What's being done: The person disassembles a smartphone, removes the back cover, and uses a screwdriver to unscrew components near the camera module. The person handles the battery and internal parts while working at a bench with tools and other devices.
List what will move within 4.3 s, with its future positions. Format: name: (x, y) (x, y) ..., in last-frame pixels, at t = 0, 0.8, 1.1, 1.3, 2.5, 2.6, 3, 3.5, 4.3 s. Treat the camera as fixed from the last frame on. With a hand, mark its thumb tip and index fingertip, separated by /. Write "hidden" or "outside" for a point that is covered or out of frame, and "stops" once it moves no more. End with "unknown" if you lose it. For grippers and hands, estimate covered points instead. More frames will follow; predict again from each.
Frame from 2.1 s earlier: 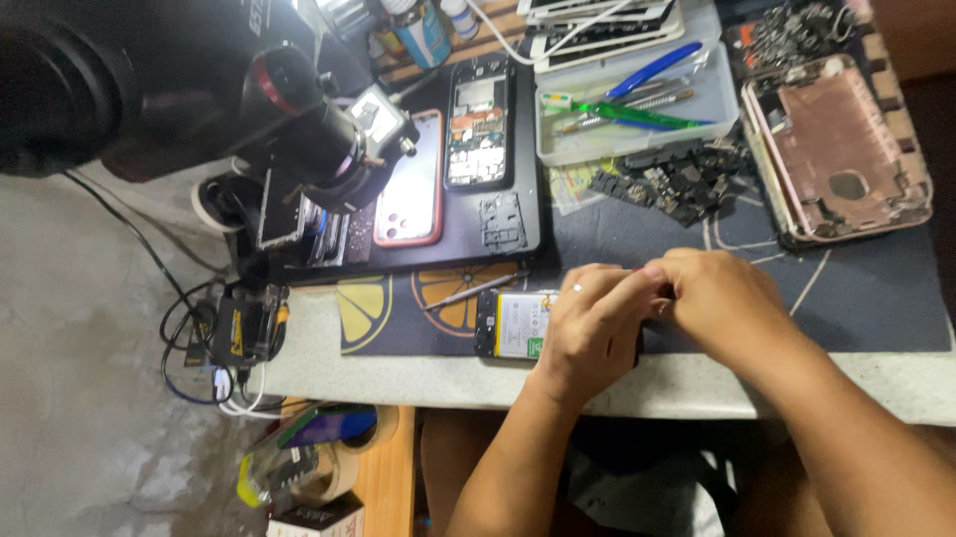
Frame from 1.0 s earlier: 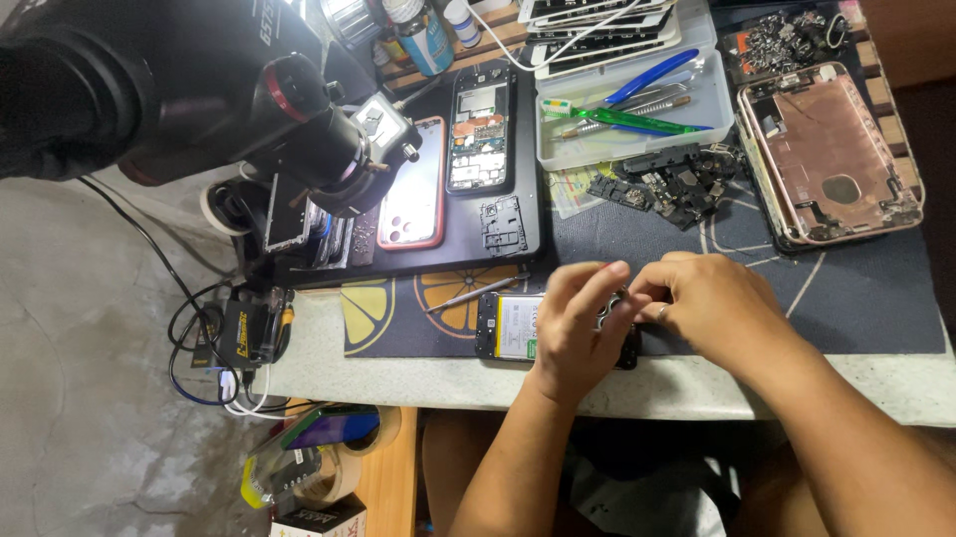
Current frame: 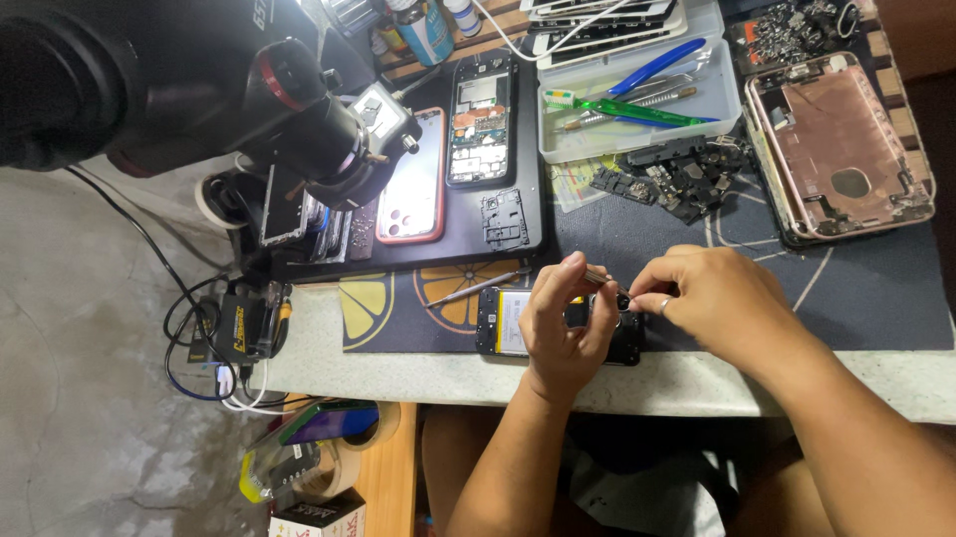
silver precision screwdriver with red cap: (597, 277) (397, 307) (406, 307) (471, 311) (630, 306) (629, 298) (643, 293) (636, 300) hidden
left hand: (607, 283)/(572, 258) (397, 310)/(346, 308) (405, 311)/(351, 308) (478, 308)/(416, 298) (630, 316)/(627, 298) (633, 316)/(638, 293) (625, 317)/(632, 290) (633, 316)/(636, 293) (639, 325)/(636, 298)
right hand: (630, 305)/(641, 294) (484, 302)/(487, 296) (537, 276)/(533, 263) (632, 314)/(629, 287) (637, 323)/(641, 305) (637, 321)/(640, 304) (654, 311)/(642, 298) (639, 322)/(642, 305) (647, 330)/(638, 294)

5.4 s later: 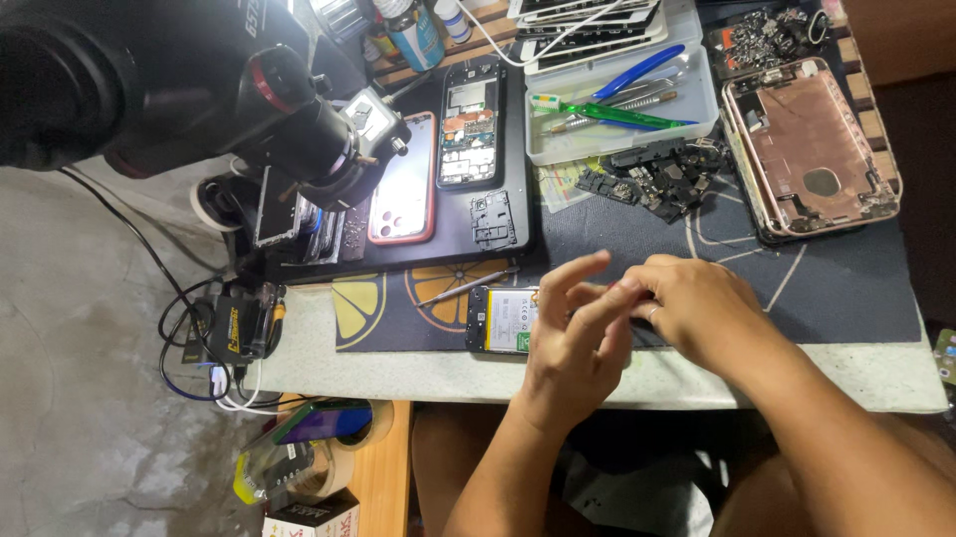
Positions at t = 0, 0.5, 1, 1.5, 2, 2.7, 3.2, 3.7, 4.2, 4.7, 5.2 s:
silver precision screwdriver with red cap: hidden (621, 296) (606, 292) (575, 292) (400, 323) (407, 321) (545, 303) (575, 302) hidden hidden hidden
left hand: (625, 307)/(629, 280) (620, 302)/(613, 271) (612, 295)/(593, 263) (588, 298)/(546, 272) (385, 320)/(344, 321) (391, 321)/(355, 317) (547, 307)/(534, 294) (578, 302)/(553, 294) (589, 306)/(586, 282) (593, 309)/(575, 278) (588, 300)/(601, 272)
right hand: (633, 308)/(627, 290) (633, 304)/(626, 295) (629, 309)/(625, 301) (611, 315)/(619, 306) (512, 312)/(510, 306) (503, 278)/(507, 271) (615, 322)/(611, 286) (606, 325)/(605, 292) (612, 327)/(609, 298) (606, 315)/(609, 295) (610, 316)/(604, 290)

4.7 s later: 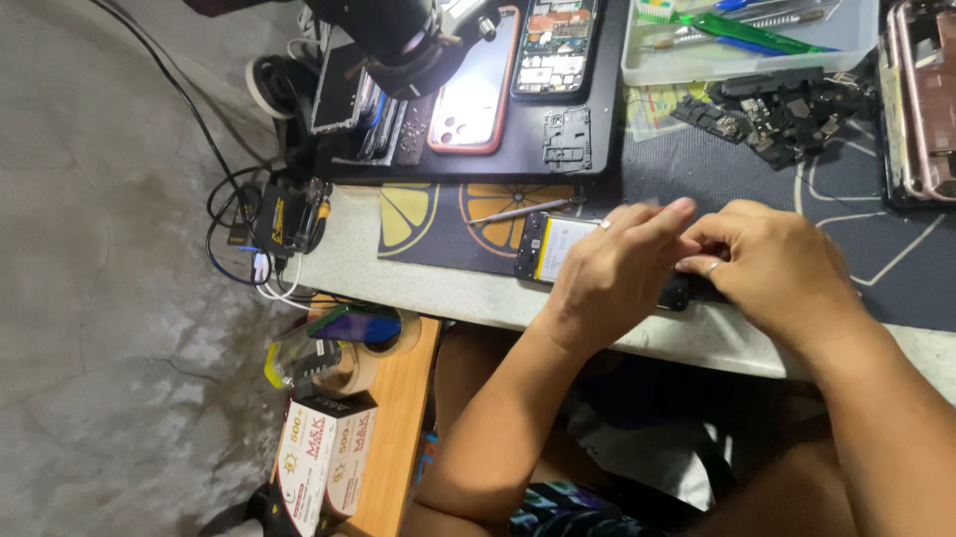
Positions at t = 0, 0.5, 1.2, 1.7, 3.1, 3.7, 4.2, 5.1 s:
smartphone in green case: (354, 324) (354, 324) (354, 324) (354, 324) (354, 324) (354, 324) (354, 324) (357, 344)
left hand: (684, 247)/(680, 203) (680, 236)/(713, 200) (697, 246)/(706, 204) (693, 239)/(688, 198) (388, 366)/(348, 375) (411, 333)/(346, 366) (412, 315)/(349, 354) (407, 328)/(357, 352)
right hand: (684, 262)/(692, 241) (689, 263)/(687, 235) (692, 268)/(695, 242) (687, 267)/(690, 243) (535, 230)/(545, 224) (589, 263)/(600, 256) (606, 263)/(617, 251) (611, 253)/(622, 248)

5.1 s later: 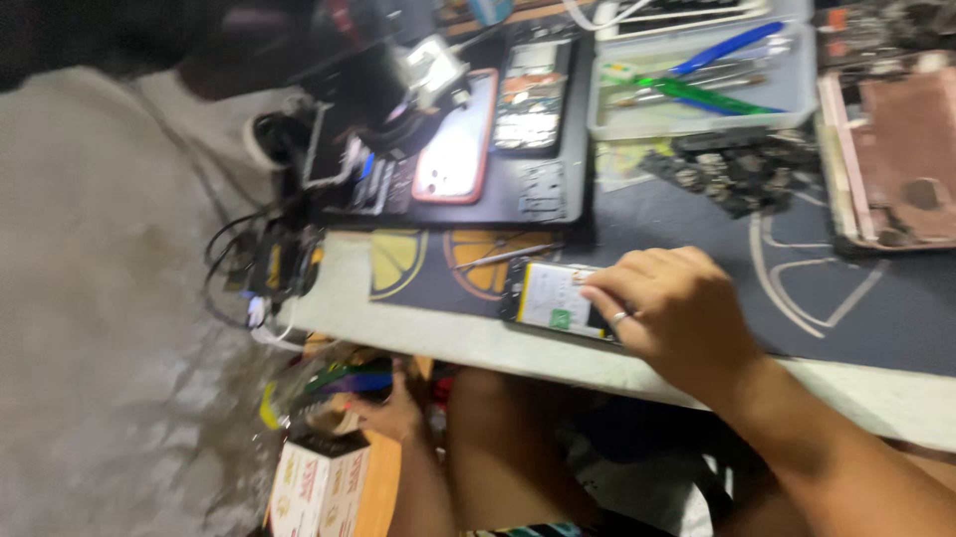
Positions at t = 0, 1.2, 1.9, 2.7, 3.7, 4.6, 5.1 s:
silver precision screwdriver with red cap: hidden hidden hidden hidden (511, 279) (540, 296) (617, 277)
smartphone in green case: (347, 382) (266, 286) (269, 281) (269, 276) (297, 265) stops
roll of tan tape: (382, 388) (328, 298) (330, 291) (328, 289) (350, 281) stops
left hand: (398, 363)/(347, 389) (342, 277)/(277, 298) (347, 271)/(275, 300) (346, 278)/(268, 304) (509, 281)/(477, 271) (536, 297)/(496, 276) (623, 281)/(603, 259)
right hand: (587, 295)/(598, 290) (589, 299)/(597, 289) (588, 296)/(599, 289) (589, 298)/(600, 291) (632, 361)/(617, 269) (654, 346)/(632, 274) (679, 300)/(667, 260)

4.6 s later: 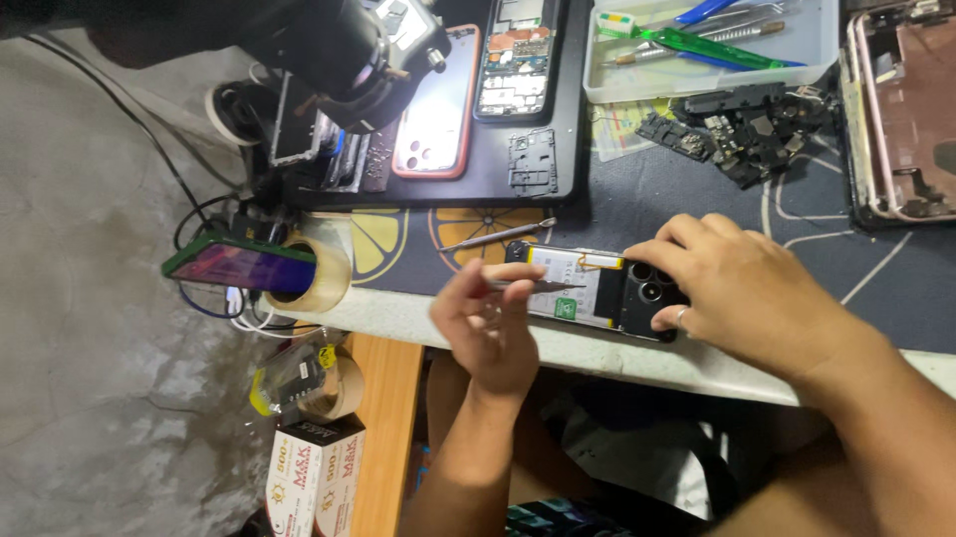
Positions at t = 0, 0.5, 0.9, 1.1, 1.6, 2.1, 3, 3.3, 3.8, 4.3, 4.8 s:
silver precision screwdriver with red cap: (526, 286) (610, 265) (629, 257) (635, 255) hidden hidden hidden (642, 261) stops
left hand: (523, 286)/(476, 267) (618, 268)/(593, 247) (634, 259)/(618, 239) (637, 259)/(622, 238) (633, 262)/(645, 229) (620, 265)/(629, 232) (632, 276)/(650, 246) (636, 261)/(634, 233) (631, 272)/(621, 232) (645, 271)/(648, 223) (639, 271)/(638, 228)
right hand: (652, 332)/(628, 253) (679, 280)/(666, 237) (682, 279)/(669, 240) (680, 281)/(667, 238) (670, 289)/(654, 249) (647, 283)/(644, 264) (659, 284)/(649, 263) stops

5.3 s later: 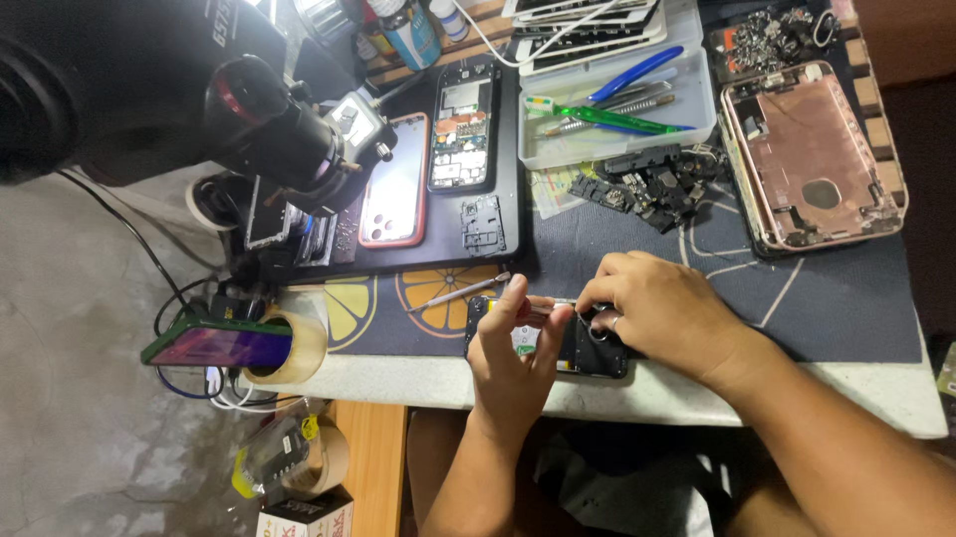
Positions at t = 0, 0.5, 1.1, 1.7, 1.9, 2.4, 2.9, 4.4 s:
silver precision screwdriver with red cap: (545, 303) (528, 305) (402, 323) (400, 322) (400, 322) (526, 333) (542, 335) (555, 338)
left hand: (560, 307)/(518, 278) (535, 312)/(475, 296) (387, 319)/(345, 318) (391, 318)/(347, 312) (400, 316)/(342, 311) (539, 332)/(504, 323) (555, 338)/(526, 324) (548, 349)/(540, 333)
right hand: (593, 325)/(583, 307) (574, 321)/(575, 308) (485, 311)/(476, 306) (479, 313)/(469, 301) (532, 319)/(539, 305) (595, 348)/(584, 297) (590, 357)/(574, 304) (586, 358)/(572, 334)

